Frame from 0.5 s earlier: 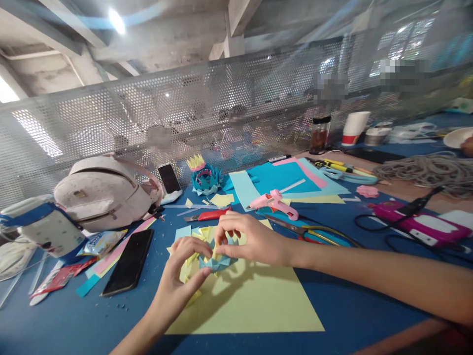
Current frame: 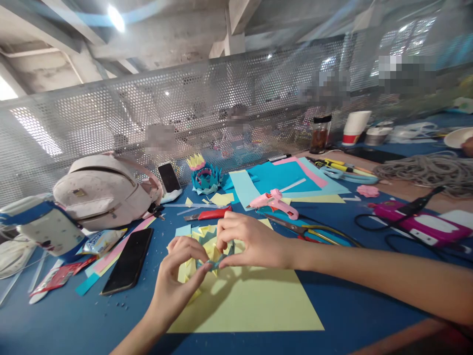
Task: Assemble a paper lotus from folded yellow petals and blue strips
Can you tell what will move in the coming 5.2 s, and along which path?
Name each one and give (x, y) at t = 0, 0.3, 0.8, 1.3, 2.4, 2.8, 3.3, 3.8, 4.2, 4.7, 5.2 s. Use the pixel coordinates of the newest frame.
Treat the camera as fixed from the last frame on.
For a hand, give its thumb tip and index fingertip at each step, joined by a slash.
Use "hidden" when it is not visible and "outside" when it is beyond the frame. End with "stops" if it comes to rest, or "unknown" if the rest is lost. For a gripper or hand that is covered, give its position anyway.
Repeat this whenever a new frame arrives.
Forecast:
light blue paper ring with petals: (210, 252) (207, 250) (195, 230) stops
folded yellow paper petal: hidden hidden (221, 248) (220, 247) (223, 262) (225, 263) (237, 262) (244, 264) (233, 262) (226, 258) (226, 258)
left hand: (209, 260)/(207, 268) (212, 262)/(208, 264) (192, 246)/(190, 248) (195, 248)/(191, 251) (195, 247)/(191, 247) stops
right hand: (216, 268)/(223, 257) (215, 262)/(219, 250) (221, 236)/(219, 238) (228, 245)/(224, 242) (228, 262)/(227, 257) (226, 268)/(225, 260) (235, 275)/(234, 258) (234, 274)/(233, 254) (231, 267)/(226, 261) (231, 267)/(223, 260) (231, 269)/(236, 264)

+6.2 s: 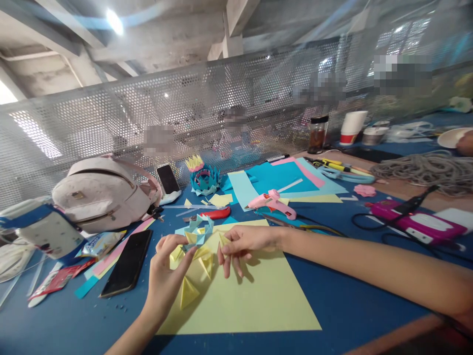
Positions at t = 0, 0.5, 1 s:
right hand: (221, 251)/(223, 265) (220, 235)/(217, 254) (222, 253)/(233, 258)

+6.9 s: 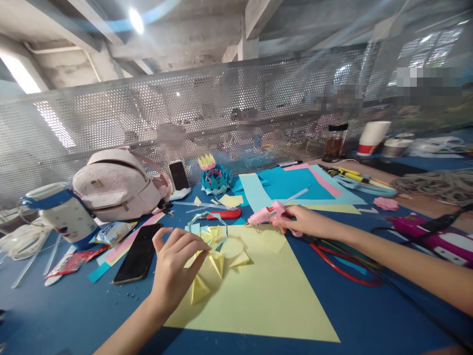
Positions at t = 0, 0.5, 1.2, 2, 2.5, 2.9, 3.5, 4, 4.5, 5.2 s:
light blue paper ring with petals: (207, 233) (209, 233) (209, 233) (212, 236) (212, 235) (213, 237) (224, 249) (228, 249) (230, 254) (233, 258)
folded yellow paper petal: (241, 259) (241, 259) (239, 263) (246, 277) (244, 284) (247, 275) (239, 259) (237, 263) (235, 256) (237, 252)
left hand: (207, 242)/(209, 251) (209, 243)/(211, 253) (207, 247)/(209, 253) (210, 249)/(213, 255) (210, 248)/(213, 254) (207, 250)/(215, 256) (223, 259)/(227, 269) (223, 262)/(228, 266) (221, 262)/(222, 262) (223, 260)/(224, 257)
right hand: (271, 221)/(277, 229) (296, 244)/(293, 242) (247, 261)/(238, 259) (246, 285)/(243, 264) (243, 280)/(245, 284) (245, 270)/(245, 271) (240, 251)/(237, 254) (240, 255)/(237, 254) (244, 256)/(241, 258) (241, 257)/(242, 256)

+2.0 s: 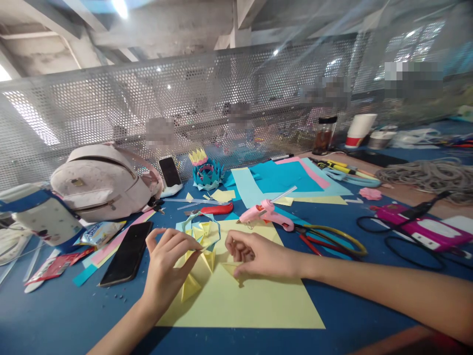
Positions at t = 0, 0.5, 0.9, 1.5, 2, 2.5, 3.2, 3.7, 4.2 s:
light blue paper ring with petals: (200, 233) (200, 232) (201, 233) (212, 245) (216, 245) (219, 250) stops
folded yellow paper petal: (234, 272) (232, 279) (234, 271) (227, 255) (226, 259) (224, 252) (226, 247) stops
left hand: (198, 246)/(201, 252) (199, 245)/(201, 251) (194, 247)/(203, 252) (211, 255)/(216, 265) (211, 259)/(216, 263) (210, 258)/(211, 259) (211, 256)/(213, 253) (210, 255)/(212, 252) (211, 251)/(211, 251)
right hand: (235, 281)/(231, 259) (232, 275)/(233, 279) (232, 266)/(232, 267) (229, 247)/(225, 249) (229, 250)/(226, 249) (232, 251)/(229, 253) (230, 253)/(230, 251) (230, 251)/(234, 250) (227, 257)/(227, 249)

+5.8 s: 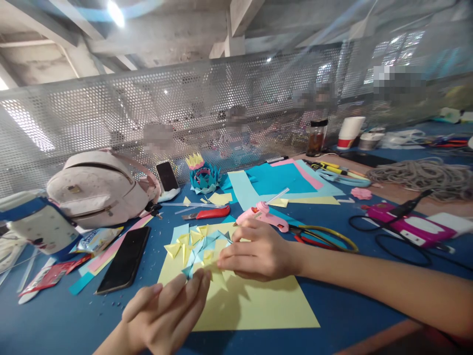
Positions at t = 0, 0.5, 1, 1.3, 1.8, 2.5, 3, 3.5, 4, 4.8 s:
light blue paper ring with petals: (208, 253) (206, 253) (206, 250) (206, 244) (209, 245) (212, 255) (215, 262) (212, 254) (209, 247) (218, 257)
left hand: (185, 298)/(207, 285) (191, 296)/(208, 279) (194, 286)/(211, 276) (200, 261)/(207, 266) (203, 257)/(202, 262) (207, 264)/(202, 269) (209, 264)/(203, 272) (204, 259)/(198, 266) (204, 259)/(204, 264) (204, 287)/(194, 274)
right hand: (228, 267)/(219, 264) (228, 264)/(214, 263) (225, 268)/(215, 262) (229, 264)/(221, 250) (227, 258)/(225, 248) (224, 251)/(224, 254) (223, 254)/(224, 257) (226, 266)/(223, 251) (226, 255)/(226, 252) (239, 263)/(241, 274)

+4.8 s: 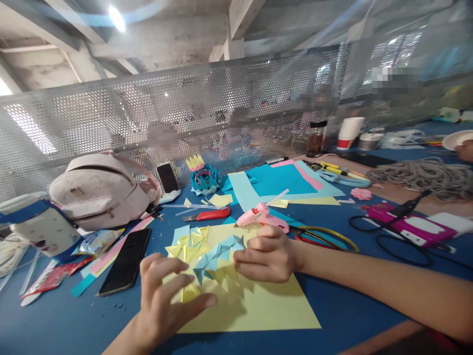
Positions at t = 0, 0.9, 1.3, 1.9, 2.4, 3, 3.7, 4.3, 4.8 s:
light blue paper ring with petals: (219, 257) (214, 288) (223, 297) (224, 298) (225, 298) (224, 292) (224, 290) (226, 291) (229, 300)
left hand: (205, 287)/(195, 275) (198, 263)/(201, 267) (208, 274)/(215, 270) (210, 276)/(216, 272) (205, 274)/(212, 269) (213, 266)/(217, 265) (215, 265)/(216, 267) (214, 268)/(217, 269) (216, 273)/(223, 274)
right hand: (239, 264)/(241, 274) (251, 254)/(241, 255) (226, 268)/(227, 264) (227, 267)/(227, 266) (228, 268)/(229, 266) (226, 265)/(226, 264) (228, 264)/(227, 264) (227, 265)/(229, 265) (226, 269)/(230, 270)

